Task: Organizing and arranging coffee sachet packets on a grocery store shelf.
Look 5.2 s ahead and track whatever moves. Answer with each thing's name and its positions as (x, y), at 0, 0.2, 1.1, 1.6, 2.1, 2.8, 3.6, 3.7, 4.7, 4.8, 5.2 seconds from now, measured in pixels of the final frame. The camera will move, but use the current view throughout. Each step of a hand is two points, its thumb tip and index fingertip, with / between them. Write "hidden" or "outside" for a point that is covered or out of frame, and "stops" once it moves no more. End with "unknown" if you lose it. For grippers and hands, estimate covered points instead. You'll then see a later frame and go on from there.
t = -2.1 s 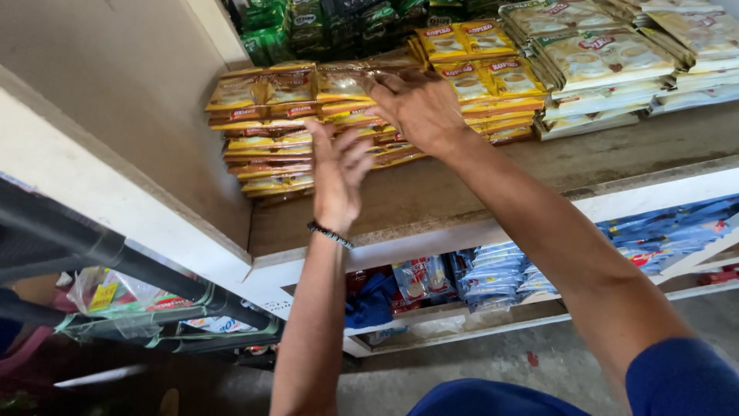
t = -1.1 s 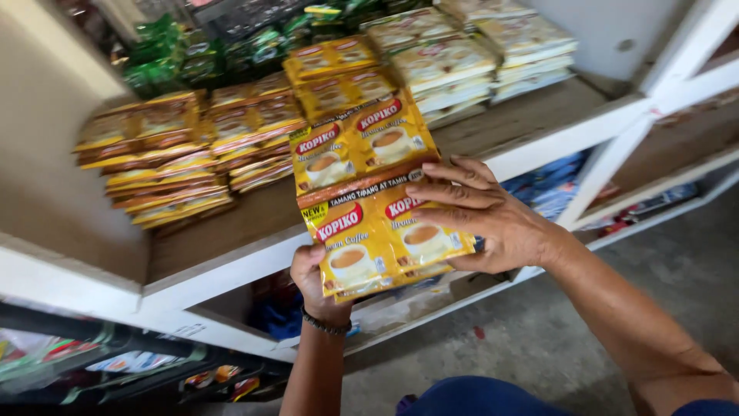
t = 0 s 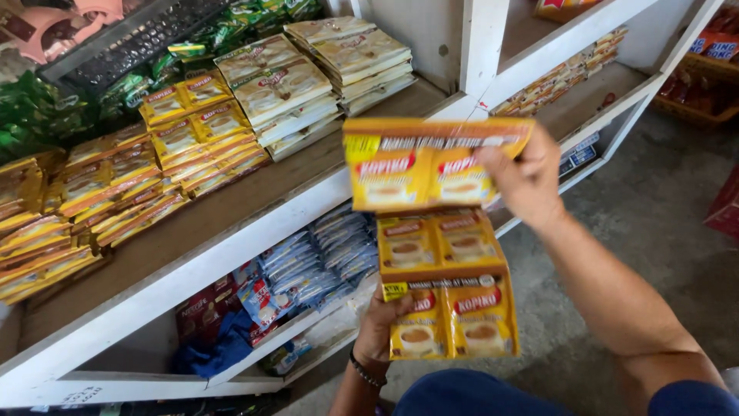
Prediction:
bunch of yellow Kopiko coffee sachet strips: (441, 237) (454, 222) (473, 185) (540, 209) (575, 205) (571, 251) (512, 278) (502, 293) stops
left hand: (410, 304)/(411, 274) (416, 321)/(419, 283) (436, 250)/(438, 239) (439, 164)/(447, 161) (556, 106)/(568, 109) (546, 218)/(555, 193) (450, 262)/(468, 258) (441, 266)/(456, 262) (458, 274)/(470, 270) (454, 272)/(472, 276) (458, 270)/(469, 258)
right hand: (480, 154)/(487, 139) (504, 114)/(515, 102) (559, 120)/(563, 95) (664, 245)/(678, 226) (605, 288)/(620, 258) (631, 218)/(622, 206) (541, 248)/(538, 245) (527, 251)/(526, 247) (532, 271)/(519, 258) stops

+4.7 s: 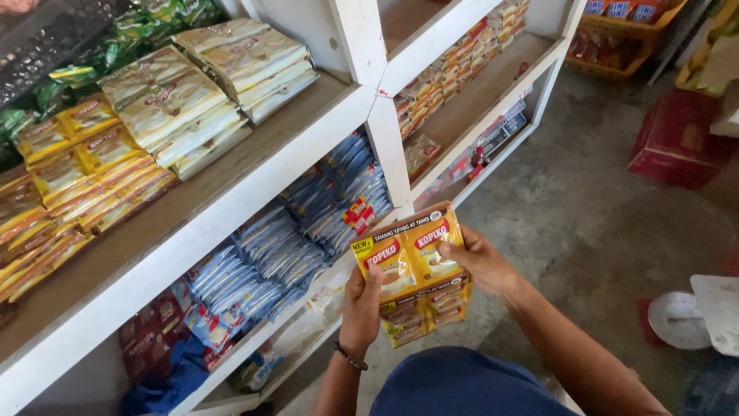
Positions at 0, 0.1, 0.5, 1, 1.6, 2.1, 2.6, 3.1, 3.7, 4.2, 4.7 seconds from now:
bunch of yellow Kopiko coffee sachet strips: (416, 275) (419, 270) (419, 273) (418, 264) (410, 232) (412, 232) (405, 233) (388, 232) (380, 233) (368, 266) (363, 259)
left hand: (373, 268)/(388, 260) (367, 267)/(391, 266) (371, 263)/(385, 249) (380, 275)/(386, 262) (389, 279)/(393, 265) (403, 292)/(405, 275) (404, 314)/(409, 295) (377, 275)/(376, 253) (340, 247)/(353, 237) (329, 276)/(341, 271) (319, 278)/(331, 264)
right hand: (443, 251)/(433, 240) (447, 246)/(437, 236) (448, 250)/(439, 240) (453, 230)/(446, 229) (435, 155)/(434, 154) (430, 128)/(428, 130) (416, 126)/(415, 128) (410, 172)/(408, 173) (423, 278)/(423, 243) (420, 295)/(411, 280) (417, 292)/(405, 277)

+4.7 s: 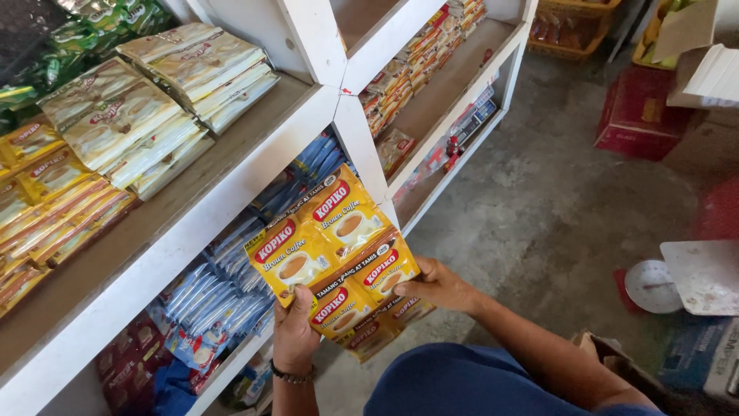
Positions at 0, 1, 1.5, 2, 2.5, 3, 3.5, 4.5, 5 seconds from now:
bunch of yellow Kopiko coffee sachet strips: (342, 266) (358, 269) (381, 278) (379, 294) (382, 283) (376, 281) (374, 253) (377, 237) (408, 258)
left hand: (297, 291)/(309, 275) (323, 301)/(329, 296) (342, 293)/(355, 294) (347, 297)/(354, 287) (333, 288)/(336, 281) (317, 287)/(313, 279) (377, 307)/(366, 276) (390, 311)/(381, 280) (311, 243)/(326, 226)
right hand: (399, 294)/(386, 280) (423, 290)/(405, 290) (419, 274)/(404, 269) (404, 275)/(399, 269) (406, 266)/(409, 257) (410, 263)/(402, 250) (386, 202)/(388, 200) (390, 167)/(386, 169) (479, 253)/(461, 248)

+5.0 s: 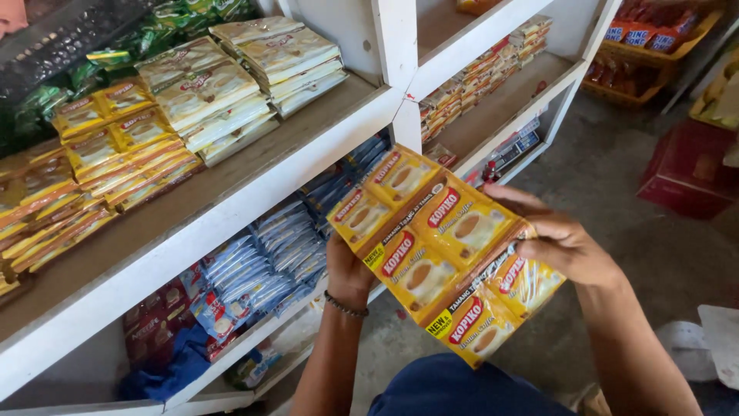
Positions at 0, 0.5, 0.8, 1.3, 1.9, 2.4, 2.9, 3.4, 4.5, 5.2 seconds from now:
bunch of yellow Kopiko coffee sachet strips: (445, 248) (414, 228) (414, 249) (432, 271) (424, 246) (406, 247) (381, 234) (368, 231) (393, 248) (437, 240)
left hand: (351, 223)/(368, 210) (350, 216)/(371, 210) (342, 222)/(363, 221) (395, 301)/(398, 287) (402, 291)/(403, 257) (382, 264)/(379, 252) (327, 228)/(331, 221) (319, 244)/(316, 228) (325, 261)/(360, 246) (404, 278)/(391, 246)
right hand: (519, 250)/(502, 242) (474, 281)/(465, 251) (462, 263)/(456, 241) (455, 244)/(454, 235) (449, 176)/(471, 165) (434, 184)/(447, 175) (428, 271)/(424, 229) (422, 267)/(426, 230) (417, 236)/(415, 234) (472, 158)/(460, 148)

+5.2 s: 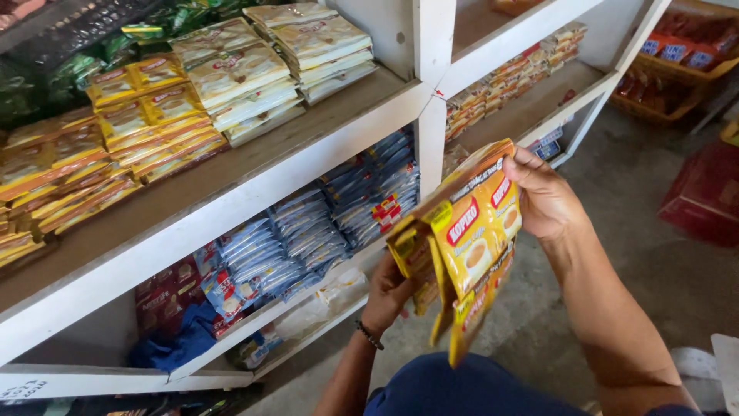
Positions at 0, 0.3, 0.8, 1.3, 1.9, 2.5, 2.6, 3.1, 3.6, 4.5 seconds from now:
bunch of yellow Kopiko coffee sachet strips: (460, 243) (439, 238) (420, 234) (435, 240) (475, 230) (436, 212) (426, 214) (370, 245) (326, 245) (239, 262)
left hand: (421, 279)/(411, 245) (405, 261)/(407, 239) (375, 243)/(385, 238) (401, 252)/(396, 238) (393, 214)/(411, 204) (380, 192)/(395, 190) (373, 193)/(389, 190) (317, 222)/(329, 215) (268, 247)/(278, 235) (186, 270)/(171, 250)
right hand: (505, 163)/(493, 152) (473, 173)/(463, 165) (452, 160)/(447, 173) (453, 170)/(449, 176) (557, 220)/(543, 208) (491, 245)/(479, 200) (465, 237)/(477, 178) (404, 244)/(408, 198) (358, 245)/(356, 202) (276, 231)/(272, 227)

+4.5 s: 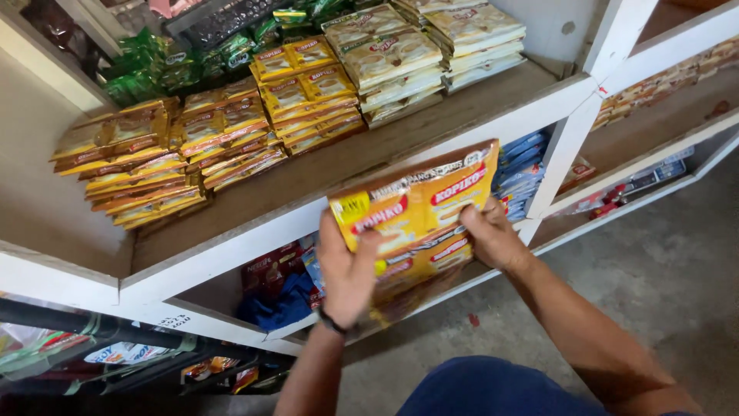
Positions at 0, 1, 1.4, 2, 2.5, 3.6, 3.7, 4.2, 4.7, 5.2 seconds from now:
bunch of yellow Kopiko coffee sachet strips: (416, 231) (471, 175) (502, 153) (552, 283) (513, 239) (489, 248) (492, 250) (509, 275) (520, 277) (535, 273)
left hand: (371, 229)/(354, 209) (462, 258)/(439, 231) (450, 292)/(468, 313) (408, 247)/(430, 236) (426, 239)/(461, 226) (427, 228)/(420, 224) (427, 229)/(422, 225) (441, 251)/(448, 247) (483, 291)/(458, 264) (491, 292)/(468, 270)
right hand: (457, 208)/(448, 203) (522, 131)/(518, 116) (554, 121)/(538, 99) (695, 284)/(671, 288) (560, 207)/(538, 168) (517, 222)/(508, 184) (528, 229)/(515, 184) (532, 236)/(515, 217) (541, 242)/(522, 220) (561, 232)/(534, 213)

